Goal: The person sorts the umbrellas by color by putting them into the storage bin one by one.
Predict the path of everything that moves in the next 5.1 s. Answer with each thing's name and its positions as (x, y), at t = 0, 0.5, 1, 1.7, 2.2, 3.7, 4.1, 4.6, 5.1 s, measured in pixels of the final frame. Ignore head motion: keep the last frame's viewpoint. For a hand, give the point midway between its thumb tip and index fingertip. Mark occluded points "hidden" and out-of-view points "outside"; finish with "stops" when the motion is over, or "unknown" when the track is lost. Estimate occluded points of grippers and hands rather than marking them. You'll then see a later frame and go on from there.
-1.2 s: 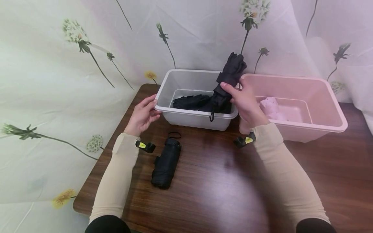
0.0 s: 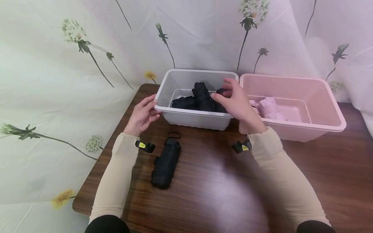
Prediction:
black folded umbrella: (166, 163) (166, 163) (166, 163) (166, 164) (169, 166) (178, 174) (179, 171) (180, 164) (183, 157)
right hand: (210, 86) (191, 100) (166, 146) (161, 162) (163, 165) (172, 174) (173, 172) (173, 165) (174, 158)

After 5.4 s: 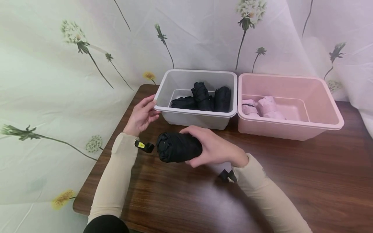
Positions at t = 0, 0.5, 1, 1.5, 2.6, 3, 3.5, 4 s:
black folded umbrella: (185, 147) (194, 132) (212, 115) (235, 92) (226, 66) (216, 70) (205, 72) (198, 76)
right hand: (175, 149) (184, 138) (199, 125) (218, 99) (216, 65) (208, 66) (197, 69) (192, 75)

